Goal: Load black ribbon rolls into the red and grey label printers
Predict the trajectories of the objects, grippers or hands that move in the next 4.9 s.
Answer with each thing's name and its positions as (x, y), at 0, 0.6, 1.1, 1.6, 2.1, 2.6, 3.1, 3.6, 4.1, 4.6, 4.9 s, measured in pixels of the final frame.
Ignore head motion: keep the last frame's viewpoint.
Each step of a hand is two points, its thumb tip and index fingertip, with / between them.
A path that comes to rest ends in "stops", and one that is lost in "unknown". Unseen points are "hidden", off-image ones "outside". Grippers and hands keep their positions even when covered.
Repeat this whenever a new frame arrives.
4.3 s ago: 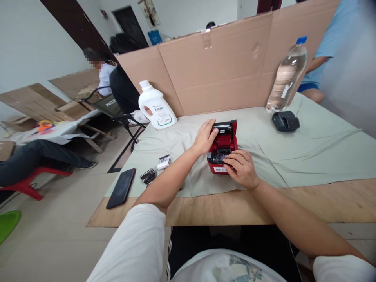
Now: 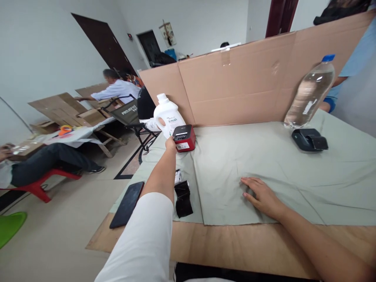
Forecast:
grey label printer: (308, 140) (308, 140) (307, 137) (256, 158) (235, 183) (243, 185) (242, 187) (243, 188) (240, 187) (243, 188) (243, 188)
left hand: (172, 136)/(175, 136) (227, 175)/(226, 170) (234, 182)/(236, 180) (234, 176)/(229, 165) (239, 186)/(224, 160) (231, 185)/(232, 165) (231, 186)/(230, 162) (232, 185)/(232, 169) (228, 182)/(233, 173) (240, 184)/(240, 181) (239, 184)/(240, 181)
right hand: (244, 193)/(239, 181) (243, 204)/(239, 192) (298, 140)/(314, 134) (256, 167)/(260, 151) (245, 185)/(248, 166) (247, 181)/(248, 167) (249, 188)/(247, 167) (253, 180)/(249, 163) (246, 184)/(244, 170) (253, 174)/(248, 171) (253, 174)/(248, 172)

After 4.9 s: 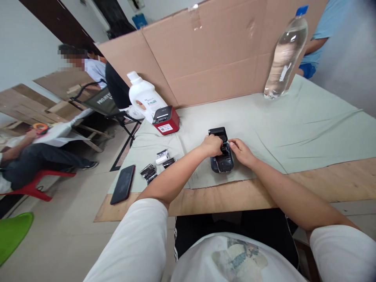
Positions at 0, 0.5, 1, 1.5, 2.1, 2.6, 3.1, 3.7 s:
black ribbon roll: (169, 163) (169, 163) (169, 163) (172, 171) (221, 153) (221, 153) hidden hidden
black ribbon roll: (223, 151) (199, 157) (152, 180) (151, 184) stops
left hand: (220, 154)/(219, 151) (199, 151)/(201, 146) (154, 175)/(155, 171) (175, 166)/(178, 160) (219, 153)/(223, 146) (219, 145)/(221, 143) (203, 138)/(206, 136) (218, 151)/(216, 141)
right hand: (229, 142)/(227, 142) (229, 143)/(227, 144) (227, 144)/(227, 144) (229, 143)/(227, 144) (229, 142)/(227, 143) (229, 142)/(227, 143) (231, 141)/(229, 141) (225, 151)/(226, 140)

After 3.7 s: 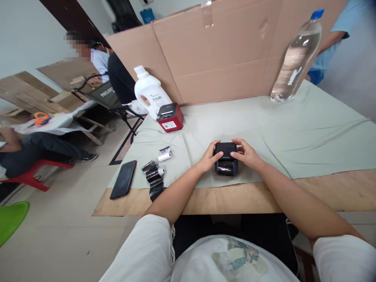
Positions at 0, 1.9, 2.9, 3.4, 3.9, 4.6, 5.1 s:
red label printer: (170, 118) (170, 118) (200, 117) (225, 140) stops
grey label printer: (226, 157) (284, 114) stops
left hand: (223, 152)/(221, 141) (222, 156)/(223, 155) (202, 119)/(188, 111) (235, 153)/(219, 139) (212, 143)/(209, 130) (214, 145)/(212, 124) (218, 133)/(224, 127)
right hand: (230, 153)/(231, 141) (298, 122)/(298, 120) (275, 125)/(275, 120) (240, 132)/(238, 122) (235, 146)/(235, 131) (234, 148)/(228, 144) (237, 149)/(236, 134)

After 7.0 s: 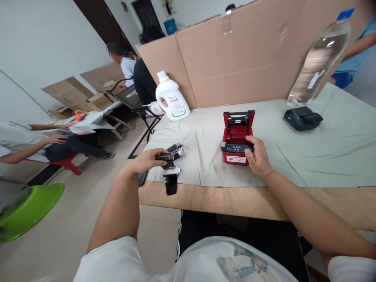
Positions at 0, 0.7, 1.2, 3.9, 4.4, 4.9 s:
red label printer: (238, 143) (240, 136) (238, 139) (190, 116) (184, 118) (184, 118)
black ribbon roll: (166, 159) (236, 148) (237, 145) hidden hidden hidden
left hand: (167, 164)/(170, 157) (236, 143)/(238, 135) (239, 140)/(241, 136) (181, 113)/(185, 113) (174, 118)/(175, 118) (220, 144)/(223, 146)
right hand: (247, 150)/(246, 138) (239, 155)/(249, 135) (241, 155)/(238, 150) (241, 153)/(239, 146) (239, 156)/(237, 149) (242, 169)/(238, 162)

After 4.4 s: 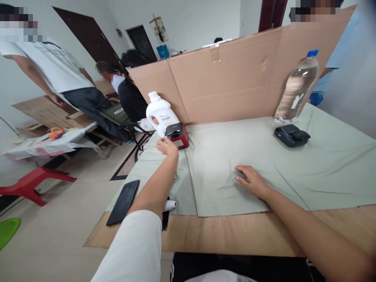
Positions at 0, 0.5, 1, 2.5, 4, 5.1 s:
grey label printer: (291, 136) (291, 136) (287, 133) (236, 176) stops
left hand: (165, 139)/(167, 138) (216, 165)/(219, 166) (224, 168)/(225, 170) (225, 172)/(225, 156) (226, 175)/(228, 163) (235, 173)/(236, 171)
right hand: (237, 177)/(234, 169) (241, 192)/(237, 184) (282, 138)/(295, 128) (238, 176)/(244, 159) (244, 170)/(242, 156) (247, 167)/(243, 161)

